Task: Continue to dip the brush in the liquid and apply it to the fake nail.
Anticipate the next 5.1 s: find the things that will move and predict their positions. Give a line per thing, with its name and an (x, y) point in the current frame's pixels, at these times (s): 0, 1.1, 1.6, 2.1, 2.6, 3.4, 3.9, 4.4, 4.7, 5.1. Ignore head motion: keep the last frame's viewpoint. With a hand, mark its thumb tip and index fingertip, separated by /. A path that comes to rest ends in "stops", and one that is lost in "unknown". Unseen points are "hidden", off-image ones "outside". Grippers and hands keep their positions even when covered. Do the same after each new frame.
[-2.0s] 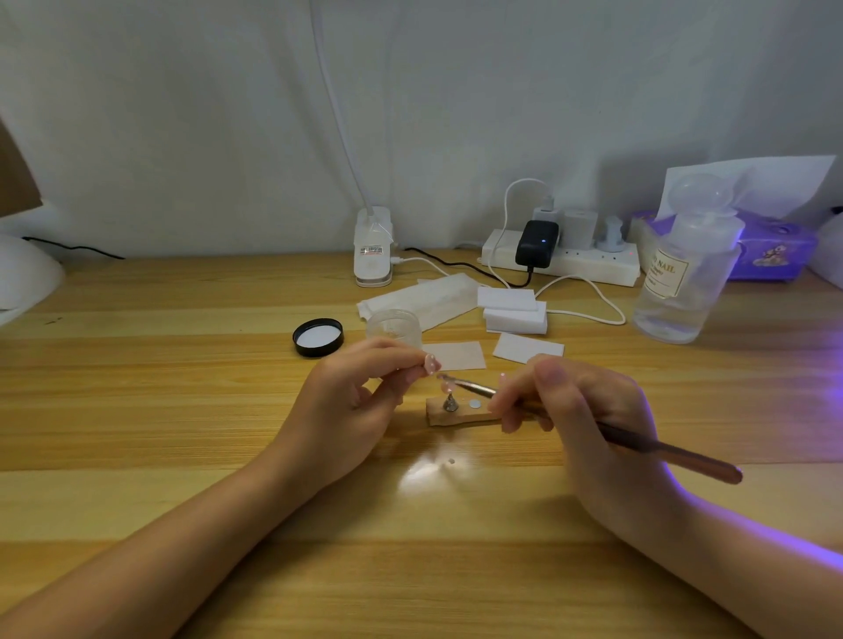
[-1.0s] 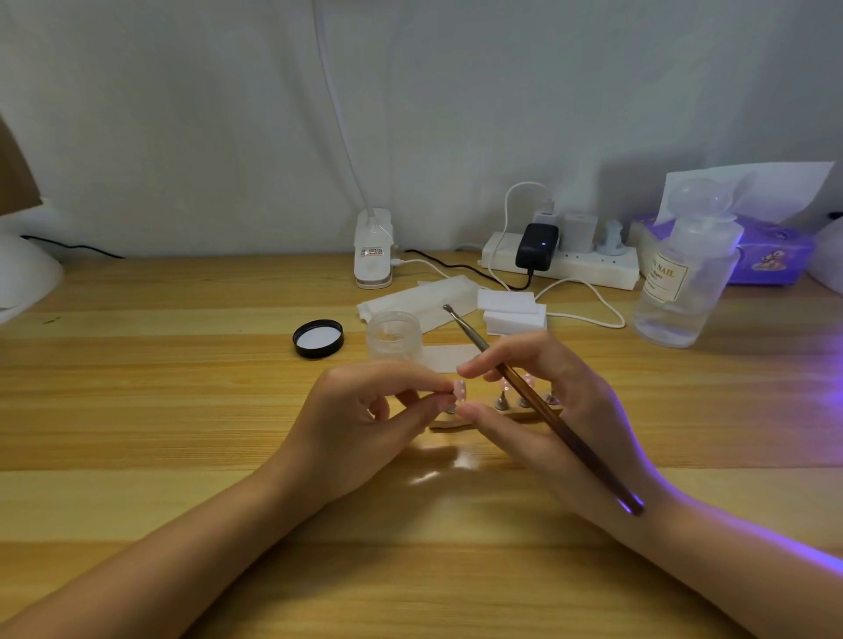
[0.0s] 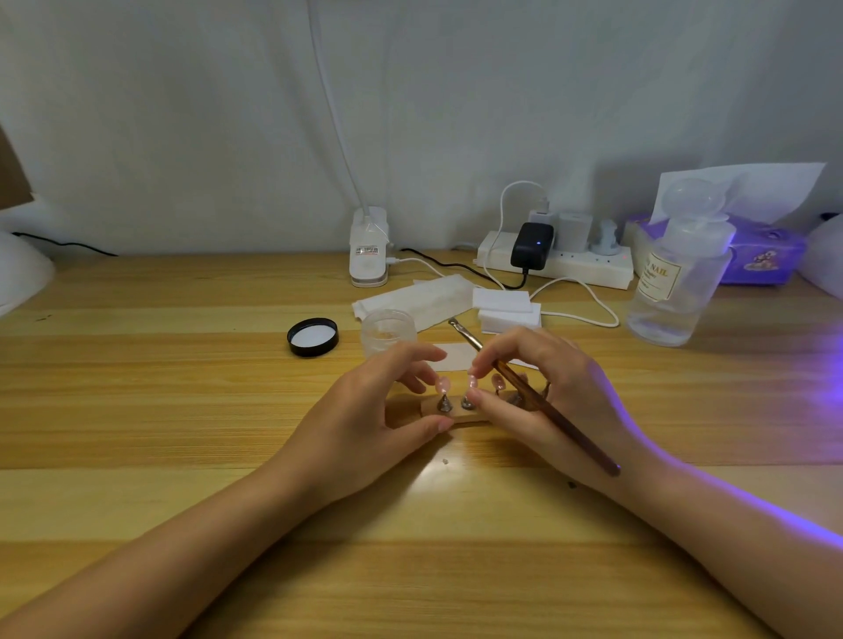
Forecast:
brown-handled nail brush: (535, 398) (557, 407) (538, 421) (578, 303) (423, 251) (401, 266) (406, 272) (530, 287) (592, 356) (587, 386)
pink fake nail on metal stand: (498, 386) (488, 391) (456, 394) (382, 335) (347, 312) (354, 317) (360, 321) (410, 357) (431, 387) (433, 389)
left hand: (455, 423)/(458, 351) (455, 423)/(458, 351) (458, 406)/(467, 389) (388, 349)/(397, 323) (363, 328)/(369, 305) (369, 334)/(374, 308) (375, 338)/(379, 311) (420, 371)/(429, 348) (431, 398)/(447, 382) (430, 400)/(448, 392)
right hand: (464, 390)/(466, 369) (483, 393)/(483, 365) (453, 402)/(464, 360) (516, 275)/(477, 284) (360, 264)/(396, 269) (354, 293)/(376, 293) (359, 295)/(379, 298) (481, 258)/(462, 289) (545, 306)/(506, 347) (536, 331)/(495, 367)

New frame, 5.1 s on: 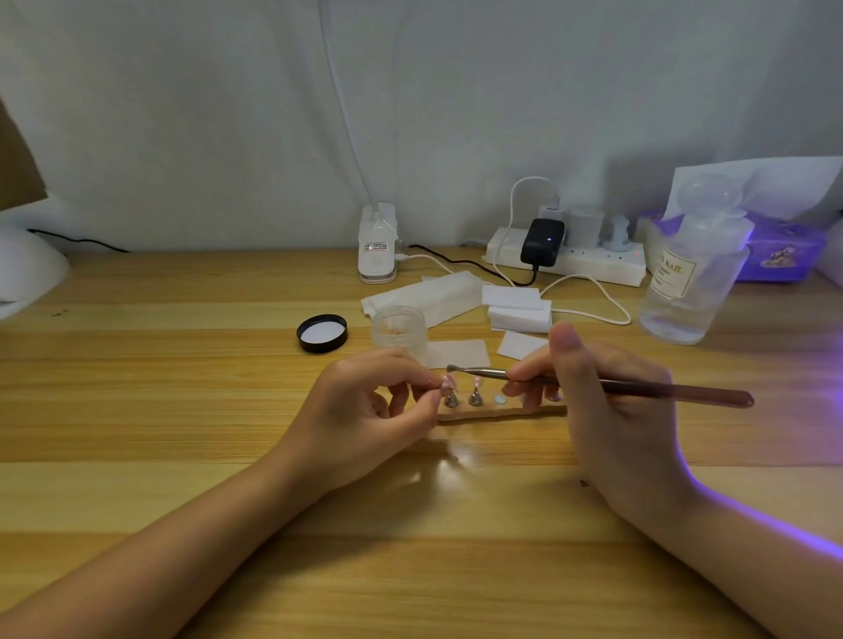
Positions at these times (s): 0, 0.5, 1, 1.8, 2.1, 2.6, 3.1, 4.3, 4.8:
brown-handled nail brush: (602, 385) (621, 384) (624, 384) (604, 383) (625, 385) (630, 398) (602, 425) (604, 417) (598, 412)
left hand: (441, 398)/(459, 389) (440, 397)/(456, 383) (442, 394)/(459, 379) (442, 395)/(458, 383) (451, 390)/(461, 374) (447, 387)/(446, 378) (444, 391)/(448, 377) (448, 390)/(451, 383) (443, 389)/(444, 381)
right hand: (550, 328)/(507, 365) (565, 316)/(522, 373) (568, 315)/(525, 382) (555, 324)/(511, 369) (572, 322)/(521, 382) (534, 338)/(545, 372) (524, 359)/(488, 397) stops

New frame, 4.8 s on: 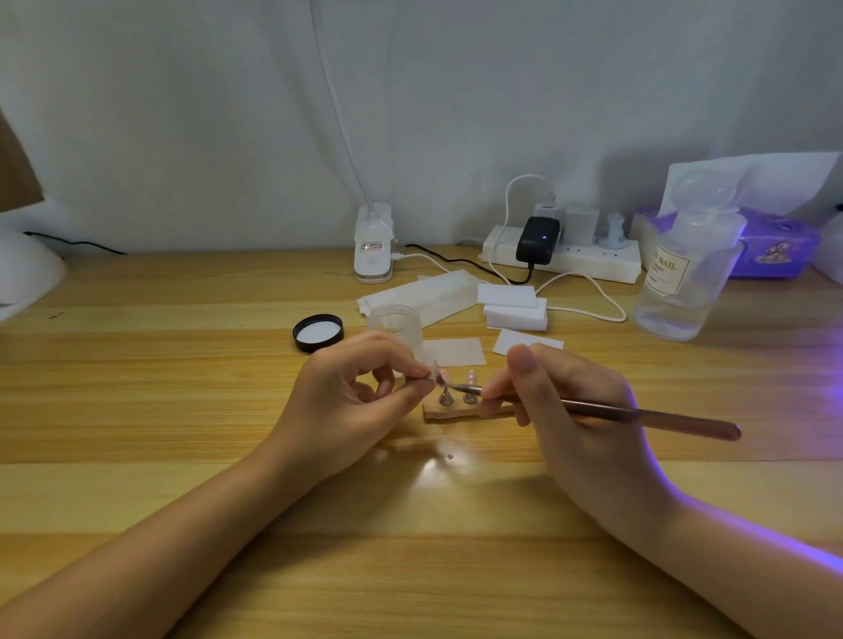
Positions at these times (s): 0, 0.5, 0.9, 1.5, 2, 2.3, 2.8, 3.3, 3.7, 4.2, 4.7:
brown-handled nail brush: (589, 408) (589, 401) (609, 409) (590, 402) (611, 396) (609, 397) (615, 396) (554, 398) (540, 408) (588, 373) (570, 384)
pink fake nail on metal stand: (435, 374) (434, 373) (435, 373) (437, 367) (438, 372) (436, 372) (435, 370) (445, 373) (453, 384) (503, 358) (499, 385)
left hand: (435, 387)/(437, 379) (442, 384)/(436, 377) (439, 384)/(446, 374) (429, 373)/(455, 363) (429, 376)/(455, 368) (425, 377)/(453, 367) (425, 375)/(452, 367) (441, 384)/(455, 362) (448, 393)/(464, 374) (454, 401)/(446, 353) (449, 412)/(452, 347)
right hand: (513, 357)/(478, 399) (516, 344)/(483, 384) (532, 348)/(495, 399) (520, 344)/(499, 377) (553, 328)/(511, 377) (543, 334)/(503, 395) (550, 330)/(506, 390) (443, 399)/(465, 345) (447, 401)/(459, 358) (492, 360)/(515, 324) (489, 382)/(496, 352)

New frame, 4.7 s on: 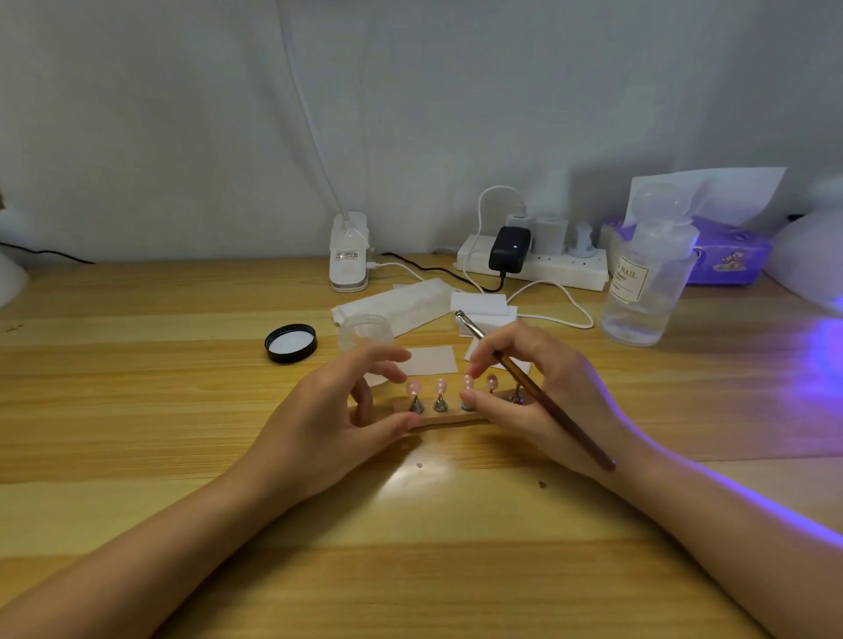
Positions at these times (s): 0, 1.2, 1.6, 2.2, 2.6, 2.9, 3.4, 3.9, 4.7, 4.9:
brown-handled nail brush: (535, 391) (553, 388) (547, 400) (512, 431) (549, 365) (496, 240) (385, 277) (382, 285) (462, 258) (477, 251)
pink fake nail on metal stand: (493, 386) (487, 390) (478, 387) (427, 405) (384, 368) (349, 336) (328, 324) (330, 327) (340, 335) (346, 339)
left hand: (419, 421)/(420, 356) (408, 416)/(417, 363) (406, 417)/(418, 362) (428, 424)/(443, 412) (396, 383)/(398, 358) (359, 354)/(367, 331) (345, 342)/(348, 319) (349, 346)/(354, 322) (357, 349)/(361, 333) (358, 352)/(365, 333)
right hand: (458, 390)/(464, 361) (477, 390)/(486, 365) (468, 391)/(473, 363) (420, 410)/(429, 372) (471, 324)/(448, 306) (421, 229)/(407, 259) (327, 291)/(360, 291) (327, 307)/(361, 308) (418, 243)/(434, 266) (432, 233)/(452, 259)

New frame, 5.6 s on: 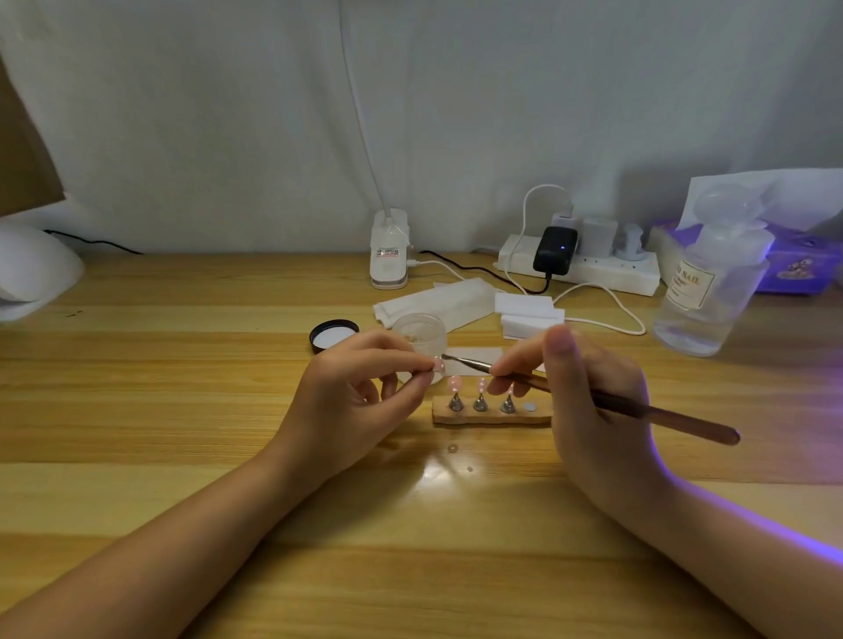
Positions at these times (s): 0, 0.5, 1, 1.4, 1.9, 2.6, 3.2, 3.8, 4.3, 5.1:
brown-handled nail brush: (591, 398) (587, 415) (578, 416) (583, 408) (602, 410) (593, 402) (595, 401) (593, 419) (587, 413) (582, 419)
left hand: (433, 375)/(447, 353) (434, 379)/(447, 358) (436, 382)/(446, 365) (437, 379)/(449, 365) (439, 377)/(448, 367) (435, 382)/(447, 368) (438, 378)/(441, 369) stops
right hand: (556, 325)/(493, 361) (541, 338)/(486, 382) (524, 343)/(476, 389) (535, 339)/(483, 377) (552, 338)/(497, 388) (549, 336)/(490, 378) (556, 336)/(494, 377) (542, 343)/(489, 393) (535, 340)/(484, 391) (523, 348)/(480, 410)

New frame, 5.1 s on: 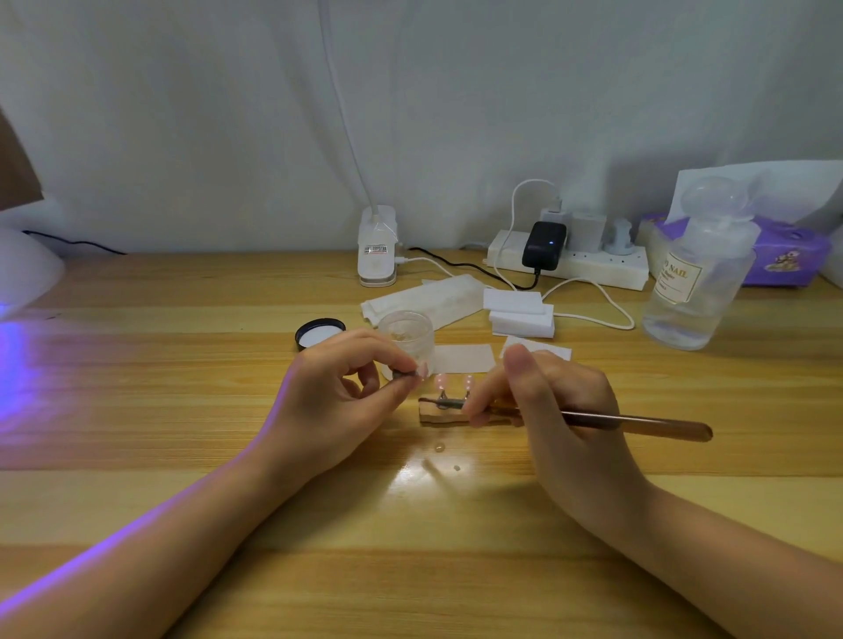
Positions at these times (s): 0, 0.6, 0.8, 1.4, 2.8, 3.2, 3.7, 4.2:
brown-handled nail brush: (566, 416) (574, 406) (554, 402) (560, 409) (550, 391) (553, 406) (552, 411) (550, 413)
left hand: (422, 377)/(423, 367) (420, 378)/(420, 370) (420, 379)/(424, 368) (425, 379)/(424, 371) (420, 374)/(431, 351) (418, 369)/(432, 348) (416, 377)/(433, 360) (419, 380)/(433, 365)
right hand: (506, 344)/(465, 408) (524, 335)/(473, 391) (504, 338)/(458, 386) (504, 343)/(459, 397) (486, 345)/(471, 336) (524, 337)/(460, 376) (513, 337)/(456, 379) (505, 336)/(453, 382)

